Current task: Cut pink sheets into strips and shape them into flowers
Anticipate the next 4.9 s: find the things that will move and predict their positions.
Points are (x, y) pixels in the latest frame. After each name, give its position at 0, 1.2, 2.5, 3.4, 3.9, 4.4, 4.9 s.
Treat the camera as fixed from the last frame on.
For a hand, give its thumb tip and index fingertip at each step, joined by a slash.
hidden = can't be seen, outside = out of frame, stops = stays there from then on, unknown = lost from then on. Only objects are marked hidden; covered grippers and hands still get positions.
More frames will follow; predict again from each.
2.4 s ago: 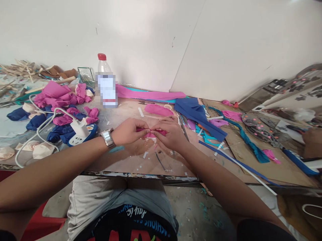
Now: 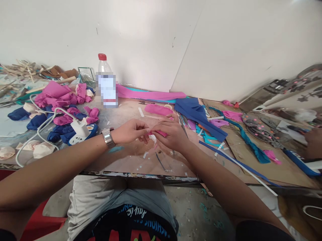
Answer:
left hand: (155, 130)/(151, 137) (150, 130)/(150, 130) (150, 130)/(148, 134) (154, 129)/(149, 134) (151, 130)/(148, 133) (154, 127)/(149, 139) (154, 132)/(149, 138)

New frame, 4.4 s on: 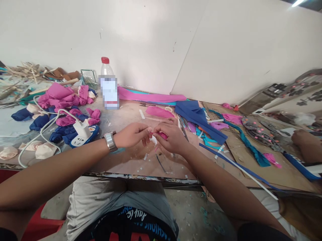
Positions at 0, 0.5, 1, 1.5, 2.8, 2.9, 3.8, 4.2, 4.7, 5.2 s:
pink crepe paper petal piece: (160, 135) (161, 136) (160, 136) (159, 136) (155, 132) stops
left hand: (155, 129)/(150, 141) (155, 134)/(149, 140) (154, 129)/(151, 141) (152, 133)/(149, 137) (154, 130)/(154, 131) stops

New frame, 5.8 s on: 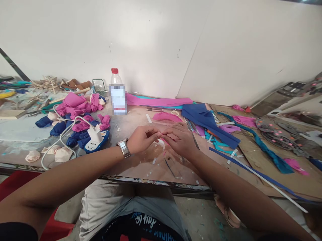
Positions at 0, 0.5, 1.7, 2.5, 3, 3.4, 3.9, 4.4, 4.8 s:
pink crepe paper petal piece: (163, 137) (163, 136) (171, 135) (172, 136) (171, 135) stops
left hand: (162, 134)/(161, 136) (163, 134)/(161, 136) (164, 135)/(164, 136) (165, 136)/(166, 136) (164, 134)/(166, 136) (165, 135)/(168, 132) (163, 137)/(166, 130) (165, 137)/(165, 131) (161, 134)/(162, 132)

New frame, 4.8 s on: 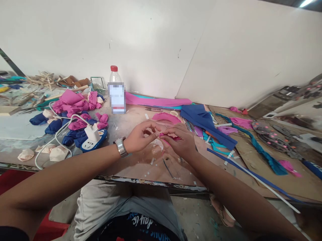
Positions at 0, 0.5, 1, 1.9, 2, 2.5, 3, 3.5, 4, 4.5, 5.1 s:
left hand: (160, 134)/(161, 132) (162, 135)/(161, 135) (163, 136)/(161, 135) (161, 135)/(161, 132) (161, 134)/(161, 132) (161, 134)/(163, 132) (161, 133)/(161, 130) (161, 135)/(165, 127) (161, 135)/(162, 128) (162, 136)/(166, 126) (161, 132)/(161, 122)

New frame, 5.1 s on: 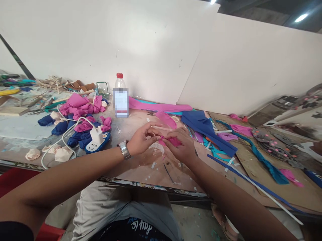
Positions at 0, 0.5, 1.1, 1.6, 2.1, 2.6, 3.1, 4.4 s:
pink crepe paper petal piece: (171, 141) (171, 140) (169, 141) (166, 142) (165, 138) (164, 138) (165, 141) (165, 144)
left hand: (162, 137)/(162, 127) (163, 140)/(166, 129) (162, 137)/(165, 130) (163, 139)/(166, 128) (162, 137)/(163, 127) (162, 135)/(164, 133) (163, 138)/(161, 137) (162, 137)/(163, 139)
right hand: (163, 139)/(166, 139) (162, 141)/(166, 139) (164, 139)/(166, 137) (164, 139)/(161, 135) (168, 136)/(167, 133) (167, 136)/(167, 135) (162, 139)/(165, 138) (163, 140)/(165, 137)

